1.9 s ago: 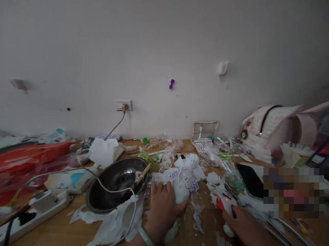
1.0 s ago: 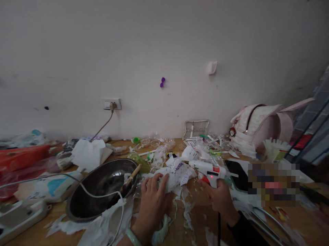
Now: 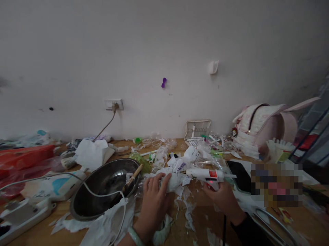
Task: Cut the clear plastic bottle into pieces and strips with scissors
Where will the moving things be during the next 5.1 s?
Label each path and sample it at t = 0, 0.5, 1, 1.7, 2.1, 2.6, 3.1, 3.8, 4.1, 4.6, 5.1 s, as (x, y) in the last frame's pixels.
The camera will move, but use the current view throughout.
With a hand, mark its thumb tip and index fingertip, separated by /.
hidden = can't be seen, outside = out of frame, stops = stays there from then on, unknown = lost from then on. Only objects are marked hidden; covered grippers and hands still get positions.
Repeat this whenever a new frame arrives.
white hot glue gun: (208, 176) (208, 172) (210, 169) (207, 175) (207, 175) (209, 172) (212, 170) (210, 170) (209, 171) (208, 173) (208, 175)
right hand: (204, 183)/(205, 186) (207, 181)/(208, 184) (210, 178)/(209, 178) (203, 182)/(203, 182) (207, 184)/(207, 186) (209, 182)/(210, 186) (211, 179)/(212, 182) (210, 180)/(210, 181) (209, 181)/(210, 183) (208, 182)/(208, 184) (203, 181)/(204, 182)

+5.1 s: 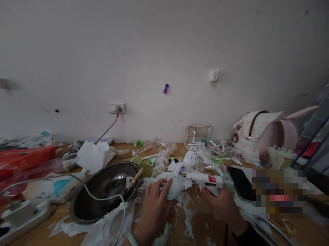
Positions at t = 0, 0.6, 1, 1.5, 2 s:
white hot glue gun: (208, 180) (208, 177) (209, 176) (210, 175) (214, 172)
right hand: (203, 187)/(204, 188) (208, 187)/(207, 188) (209, 186)/(208, 184) (211, 185)/(208, 183) (211, 181)/(212, 182)

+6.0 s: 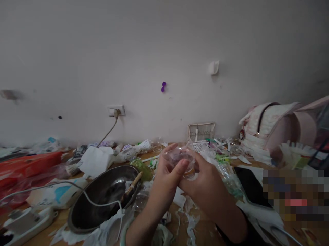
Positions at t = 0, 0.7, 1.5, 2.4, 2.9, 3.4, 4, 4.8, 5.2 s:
clear plastic bottle piece: (182, 161) (198, 187) (193, 161) (160, 161) hidden hidden hidden hidden hidden
clear plastic bottle piece: hidden hidden hidden hidden (175, 150) (178, 141) (185, 162) (187, 160) (185, 164)
left hand: (187, 159)/(177, 146) outside/(185, 156) (182, 166)/(175, 146) (157, 155)/(154, 156) (176, 155)/(174, 151) (176, 149)/(171, 138) (180, 175)/(183, 149) (184, 176)/(183, 149) (188, 184)/(182, 148)
right hand: (177, 173)/(178, 153) (179, 192)/(188, 154) (194, 172)/(204, 142) unknown

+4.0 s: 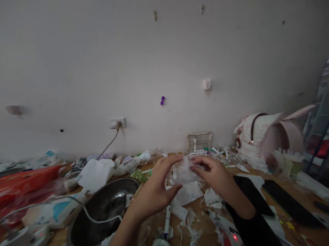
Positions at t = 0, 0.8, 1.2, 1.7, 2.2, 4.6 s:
clear plastic bottle piece: (184, 171) (186, 169) (184, 172) (178, 166) stops
left hand: (180, 184)/(182, 159) (184, 184)/(182, 159) (188, 191)/(181, 157) (176, 163)/(176, 155) (178, 162)/(183, 162) unknown
right hand: (192, 167)/(191, 165) (205, 159)/(204, 149) (198, 167)/(188, 163) (189, 165)/(188, 162) (198, 159)/(192, 159) (189, 167)/(191, 170)

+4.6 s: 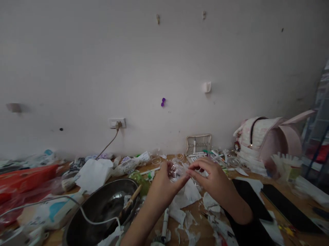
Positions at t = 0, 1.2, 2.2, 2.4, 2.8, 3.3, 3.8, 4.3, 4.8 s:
clear plastic bottle piece: (178, 169) (174, 164) (181, 168) (179, 169) (173, 177) (174, 179) (181, 180) (192, 191) (162, 160)
right hand: (189, 169)/(190, 172) (183, 175)/(185, 154) (194, 179)/(190, 178) (192, 177)/(187, 175) (184, 180)/(190, 190) (182, 178)/(180, 180) (188, 171)/(189, 177) (202, 167)/(203, 175) (226, 151)/(222, 153)

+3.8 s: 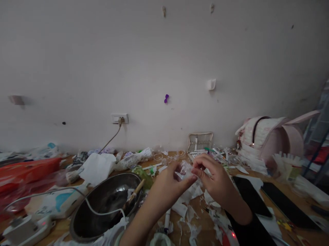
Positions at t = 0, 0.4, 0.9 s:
clear plastic bottle piece: (186, 175) (198, 186) (167, 156)
left hand: (196, 176)/(188, 171) (200, 175)/(204, 184) (157, 148)/(176, 155)
right hand: (193, 167)/(195, 173) (209, 163)/(210, 171) (231, 149)/(226, 151)

